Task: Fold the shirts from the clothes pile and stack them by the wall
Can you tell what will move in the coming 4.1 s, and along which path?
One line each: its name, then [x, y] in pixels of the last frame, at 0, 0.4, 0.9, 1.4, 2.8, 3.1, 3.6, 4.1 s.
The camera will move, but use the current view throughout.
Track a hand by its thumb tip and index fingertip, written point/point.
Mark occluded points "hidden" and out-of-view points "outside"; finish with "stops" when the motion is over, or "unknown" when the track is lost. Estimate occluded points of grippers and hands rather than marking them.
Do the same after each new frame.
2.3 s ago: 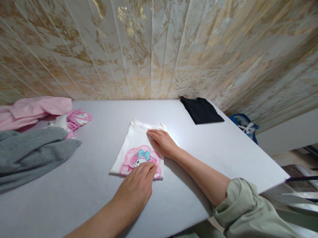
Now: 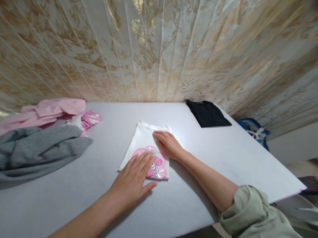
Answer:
white T-shirt with pink bunny print: [147, 149] [147, 149] [147, 149] [149, 145] [150, 144] stops
left hand: [154, 181]/[155, 158] [154, 174]/[158, 156] [148, 138]/[146, 127] [134, 122]/[135, 123] [138, 125]/[138, 121] [139, 127]/[140, 122] [137, 126]/[134, 119] [143, 128]/[141, 121]
right hand: [159, 141]/[151, 135] [163, 137]/[159, 130] [163, 134]/[163, 125] [170, 130]/[169, 125] [168, 128]/[170, 131] [170, 128]/[170, 129] [166, 131]/[166, 122] [164, 134]/[165, 123]

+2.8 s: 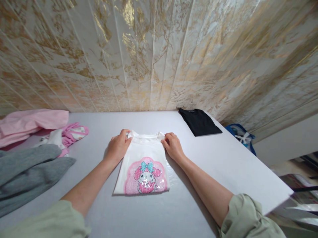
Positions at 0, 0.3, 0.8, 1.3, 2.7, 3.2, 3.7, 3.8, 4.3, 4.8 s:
white T-shirt with pink bunny print: [144, 162] [146, 162] [146, 162] [146, 162] [146, 162] [146, 162] [148, 162] [159, 158] [177, 147] [177, 145]
left hand: [130, 138]/[131, 133] [132, 140]/[133, 134] [130, 139]/[126, 132] [136, 142]/[134, 134] [160, 182]/[157, 160] [146, 167]/[140, 152] [137, 158]/[140, 150] [136, 157]/[139, 151] [146, 156]/[148, 154] [159, 148]/[164, 146]
right hand: [163, 140]/[164, 143] [165, 140]/[164, 141] [161, 144]/[160, 133] [159, 146]/[159, 134] [168, 158]/[167, 150] [165, 152]/[166, 152] [164, 149]/[169, 152] [172, 145]/[176, 147] [188, 140]/[188, 131] [185, 140]/[187, 135]

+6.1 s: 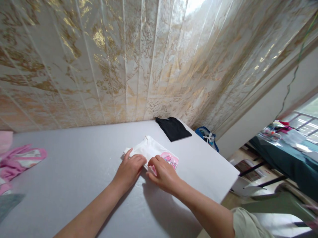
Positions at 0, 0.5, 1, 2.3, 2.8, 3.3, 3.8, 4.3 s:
white T-shirt with pink bunny print: [151, 153] [152, 155] [150, 158] [150, 166] [157, 153] [180, 120] [176, 122] [173, 126]
left hand: [138, 165]/[147, 164] [139, 156]/[141, 144] [143, 164]/[151, 158] [144, 166]/[149, 163] [146, 159]/[145, 148] [141, 156]/[141, 150] stops
right hand: [149, 173]/[149, 168] [157, 157]/[157, 158] [152, 167]/[152, 168] [147, 163]/[151, 163] [159, 153]/[160, 152] [180, 119]/[181, 120] [176, 121]/[176, 121] [174, 120]/[175, 124]

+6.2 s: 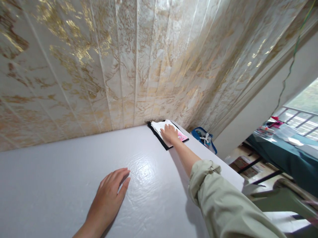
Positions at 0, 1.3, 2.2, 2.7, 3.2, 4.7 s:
white T-shirt with pink sleeves: outside outside outside outside outside [12, 213]
left hand: [129, 179]/[130, 174] [128, 179]/[130, 174] [102, 209]/[109, 200] outside outside unknown

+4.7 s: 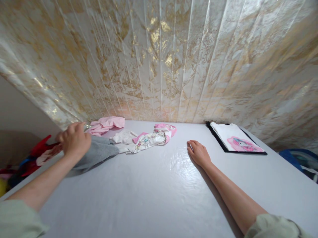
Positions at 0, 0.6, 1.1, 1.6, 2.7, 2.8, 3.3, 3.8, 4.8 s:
white T-shirt with pink sleeves: [145, 139] [145, 139] [145, 139] [145, 139] [156, 166] [157, 169] [156, 169] [156, 150] [163, 159]
gray garment: [94, 153] [81, 157] [86, 154] [94, 150] stops
left hand: [90, 133]/[90, 125] [101, 143]/[98, 142] [91, 137]/[85, 138] [116, 136]/[111, 131] unknown
right hand: [189, 147]/[187, 143] [189, 147]/[187, 143] [189, 147]/[187, 143] [189, 147]/[187, 143] [189, 147]/[185, 145] [188, 147]/[185, 145] [172, 138]/[171, 135] [191, 128]/[194, 130] [198, 142]/[196, 141]

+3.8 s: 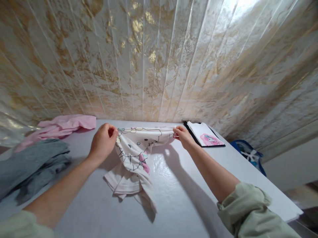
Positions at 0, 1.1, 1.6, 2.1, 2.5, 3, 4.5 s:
white T-shirt with pink sleeves: [138, 153] [145, 161] [132, 143] [151, 151] [149, 155] [146, 157] [148, 175]
left hand: [117, 132]/[115, 133] [133, 140]/[131, 141] [87, 103]/[87, 104] [174, 120]/[175, 106] [115, 153]/[109, 158] [101, 173]/[98, 174] [111, 129]/[112, 130]
right hand: [173, 128]/[175, 130] [178, 141]/[177, 140] [170, 105]/[171, 105] [183, 100]/[182, 101] [192, 161]/[189, 159] [188, 154]/[185, 151] [188, 134]/[186, 134]

